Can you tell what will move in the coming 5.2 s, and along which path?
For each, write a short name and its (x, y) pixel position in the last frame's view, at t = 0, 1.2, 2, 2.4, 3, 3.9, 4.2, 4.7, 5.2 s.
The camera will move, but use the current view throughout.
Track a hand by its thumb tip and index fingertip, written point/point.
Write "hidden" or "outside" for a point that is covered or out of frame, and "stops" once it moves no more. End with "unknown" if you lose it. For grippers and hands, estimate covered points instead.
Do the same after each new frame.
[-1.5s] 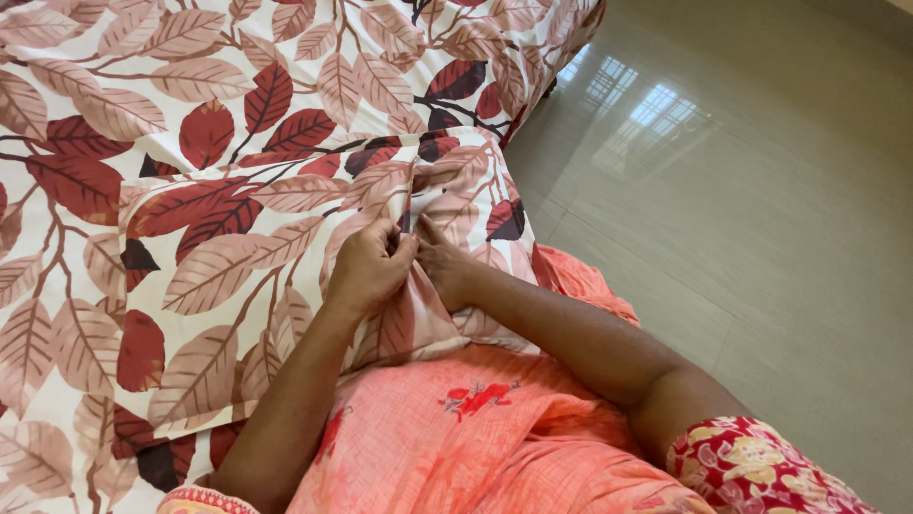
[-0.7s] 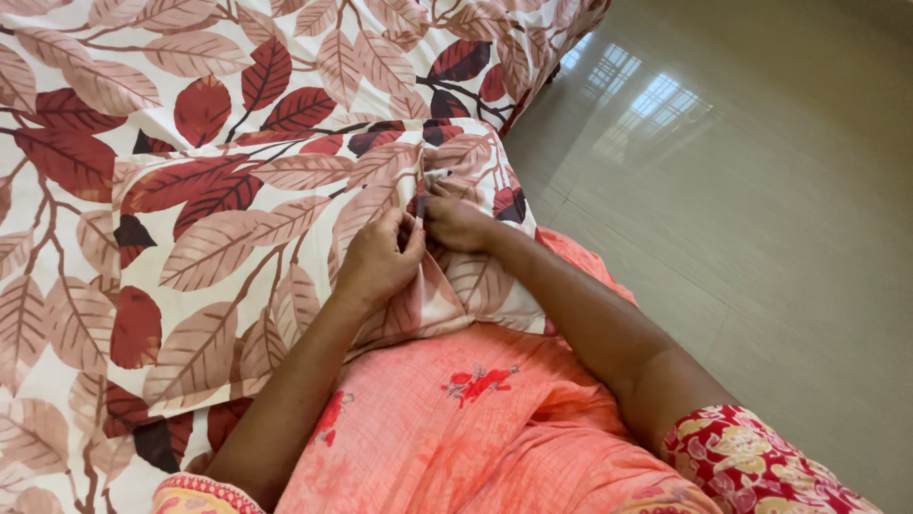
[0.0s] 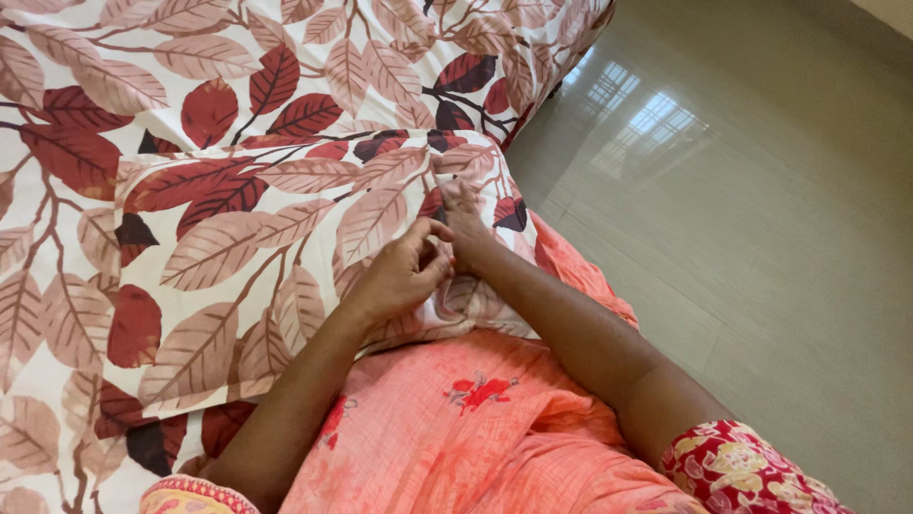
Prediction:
pillow in a leaf-print pillowcase: (325, 257) (312, 259) (372, 229) (389, 233) (382, 242) (389, 243) (399, 233) (387, 241) (316, 140)
left hand: (445, 257)/(442, 241) (446, 354)/(476, 326) (216, 291)/(208, 287) (251, 291)/(191, 255) (293, 240)/(274, 215) (300, 262)/(266, 251) (305, 265)/(279, 238) (262, 316)/(192, 295) outside
right hand: (429, 257)/(420, 213) (464, 276)/(443, 262) (528, 209)/(548, 215) (403, 292)/(391, 261) (368, 271)/(372, 259) (358, 274)/(353, 238) (361, 318)/(350, 275) (482, 199)/(499, 193) (510, 27)/(485, 26)

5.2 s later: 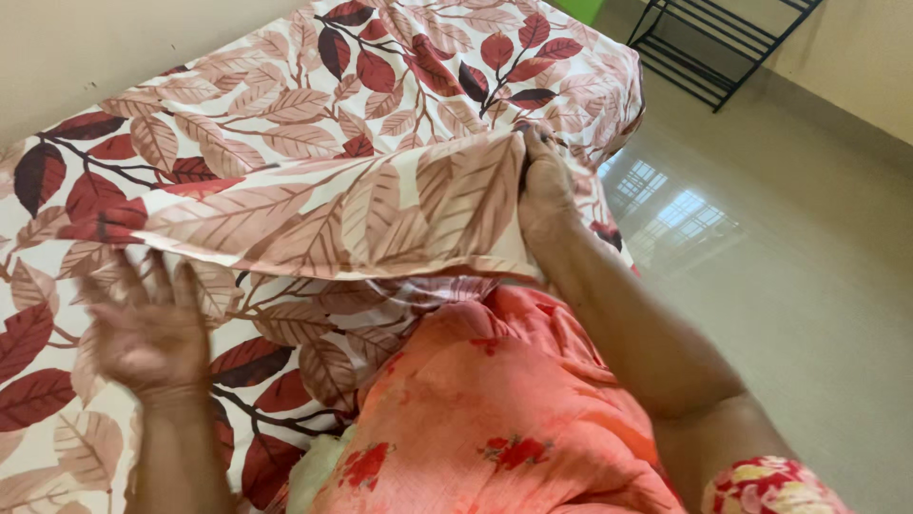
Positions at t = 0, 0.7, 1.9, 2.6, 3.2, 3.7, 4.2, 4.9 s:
pillow in a leaf-print pillowcase: (364, 214) (478, 253) (410, 283) (410, 277) (412, 278) (414, 278) (412, 275) (410, 285)
left hand: (95, 305)/(90, 275) (397, 270)/(337, 196) (417, 296)/(410, 269) (453, 296)/(446, 277) (442, 302)/(441, 285) (300, 339)/(304, 331) (347, 314)/(338, 291) (415, 295)/(396, 271)
right hand: (533, 130)/(512, 129) (467, 216)/(458, 208) (464, 292)/(465, 283) (508, 295)/(492, 277) (514, 275)/(516, 262) (531, 293)/(529, 290) (465, 307)/(455, 292) (461, 291)/(454, 280)

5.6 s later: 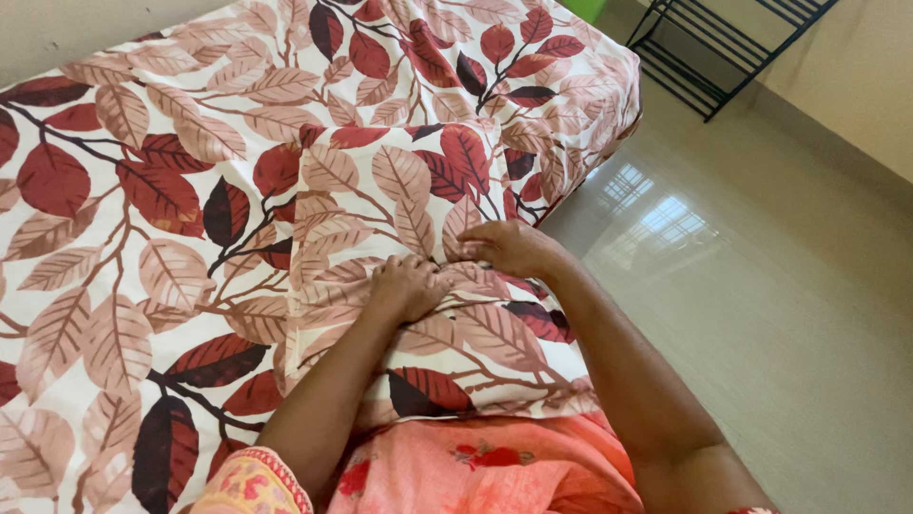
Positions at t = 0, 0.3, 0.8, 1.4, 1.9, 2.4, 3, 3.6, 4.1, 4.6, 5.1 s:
pillow in a leaf-print pillowcase: (417, 274) (424, 274) (416, 277) (423, 274) (417, 278) (380, 250) (392, 254) (408, 251) (403, 304) stops
left hand: (450, 287)/(435, 266) (435, 250)/(436, 223) (419, 295)/(417, 276) (374, 339)/(357, 296) (340, 368)/(288, 281) (218, 219)/(178, 175) (403, 362)/(379, 294) (318, 271)/(317, 262) (285, 324)/(260, 290) (309, 304)/(284, 277) (303, 263)/(275, 254)
right hand: (470, 252)/(461, 238) (446, 277)/(438, 267) (443, 302)/(437, 289) (432, 313)/(421, 298) (502, 256)/(505, 251) (427, 312)/(421, 302) (423, 304)/(419, 283) (568, 232)/(600, 222) (523, 272)/(521, 244) (369, 345)/(356, 311) (359, 327)/(352, 299)

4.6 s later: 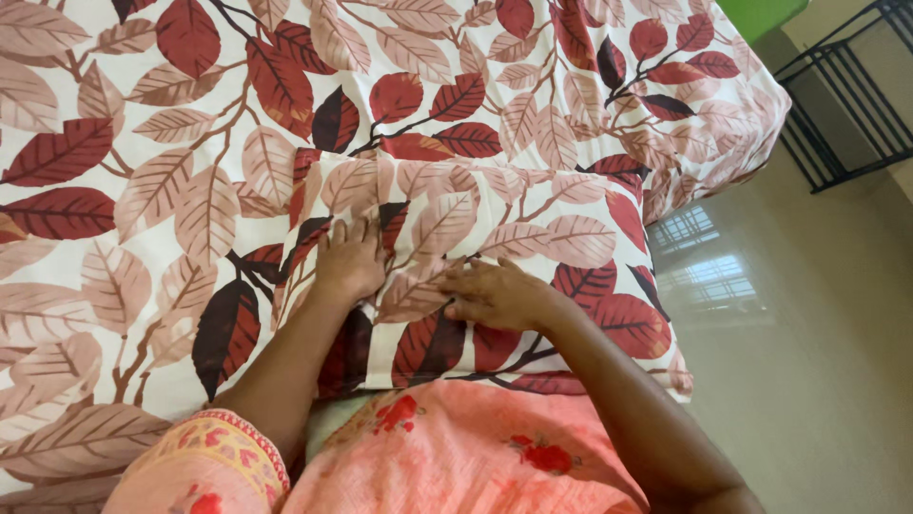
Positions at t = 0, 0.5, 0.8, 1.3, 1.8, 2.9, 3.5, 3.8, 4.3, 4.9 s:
pillow in a leaf-print pillowcase: (474, 277) (472, 277) (480, 277) (477, 282) (472, 274) (475, 270) (485, 274) (478, 279) (482, 277) (465, 258)
left hand: (386, 249)/(370, 213) (391, 206)/(364, 186) (403, 203)/(378, 187) (421, 203)/(382, 173) (467, 226)/(442, 191) (443, 219)/(430, 217) (399, 237)/(390, 219) (426, 250)/(424, 246) (378, 274)/(371, 227) (362, 258)/(365, 228)
right hand: (446, 315)/(436, 275) (431, 291)/(428, 259) (423, 254)/(429, 222) (462, 242)/(473, 214) (477, 272)/(483, 240) (478, 268)/(485, 238) (434, 332)/(458, 266) (436, 329)/(436, 280) (441, 318)/(437, 286) (440, 301)/(433, 288)

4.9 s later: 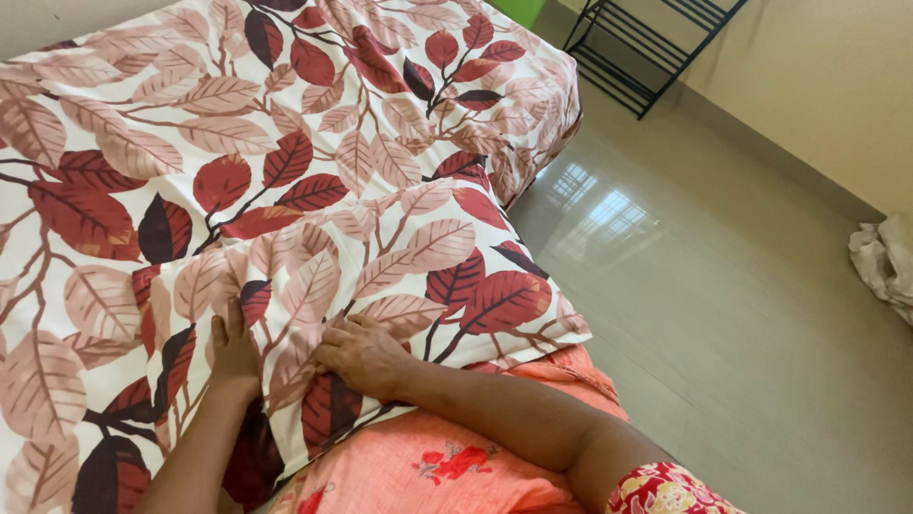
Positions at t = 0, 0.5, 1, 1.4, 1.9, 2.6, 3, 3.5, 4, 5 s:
pillow in a leaf-print pillowcase: (354, 314) (356, 312) (374, 327) (365, 329) (383, 330) (369, 332) (361, 330) (296, 355) (251, 357) (264, 361)
left hand: (254, 355)/(247, 324) (311, 380)/(303, 337) (240, 384)/(221, 349) (291, 458)/(261, 379) (324, 433)/(306, 375) (225, 383)/(182, 360) (198, 382)/(121, 367) (204, 358)/(112, 314) (377, 288)/(372, 271) (399, 274)/(382, 241)
right hand: (329, 370)/(316, 361) (329, 377)/(324, 371) (335, 431)/(317, 397) (328, 450)/(294, 426) (327, 450)/(330, 436) (479, 257)/(483, 244) (515, 256)/(546, 241) (429, 285)/(432, 254) (400, 287)/(405, 280) (405, 266)/(414, 250)

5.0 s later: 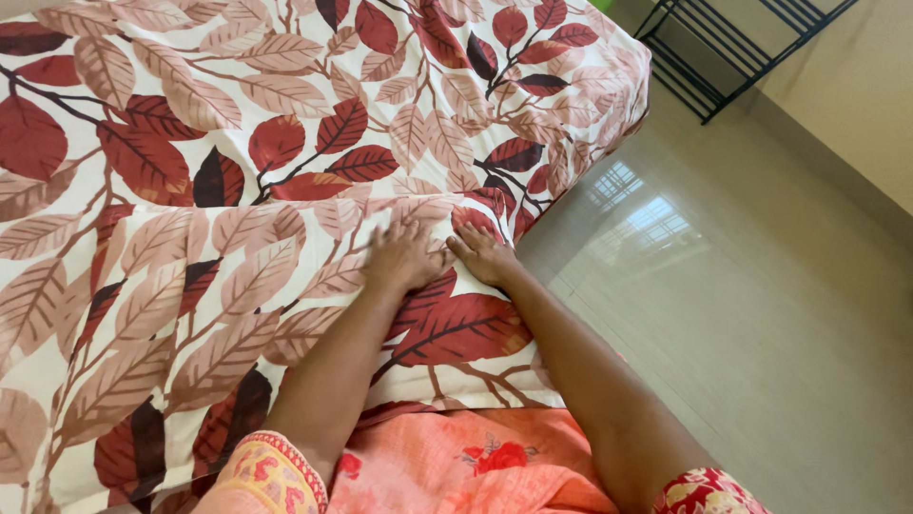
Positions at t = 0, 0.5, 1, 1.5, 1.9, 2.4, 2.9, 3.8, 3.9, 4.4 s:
pillow in a leaf-print pillowcase: (302, 321) (310, 317) (335, 326) (347, 344) (351, 351) (348, 332) (334, 335) (343, 321) (342, 324) (301, 319)
left hand: (445, 251)/(430, 215) (451, 276)/(430, 237) (413, 184)/(377, 141) (464, 225)/(449, 216) (492, 277)/(465, 220) (491, 181)/(456, 149) (483, 214)/(440, 187) (499, 215)/(470, 209) (503, 231)/(489, 195) (455, 369)/(478, 302)
right hand: (450, 243)/(459, 226) (470, 257)/(487, 238) (467, 292)/(501, 236) (488, 261)/(520, 204) (459, 248)/(473, 248) (488, 264)/(497, 255) (474, 309)/(499, 274) (485, 362)/(474, 310) (481, 337)/(474, 295) (494, 297)/(520, 266)

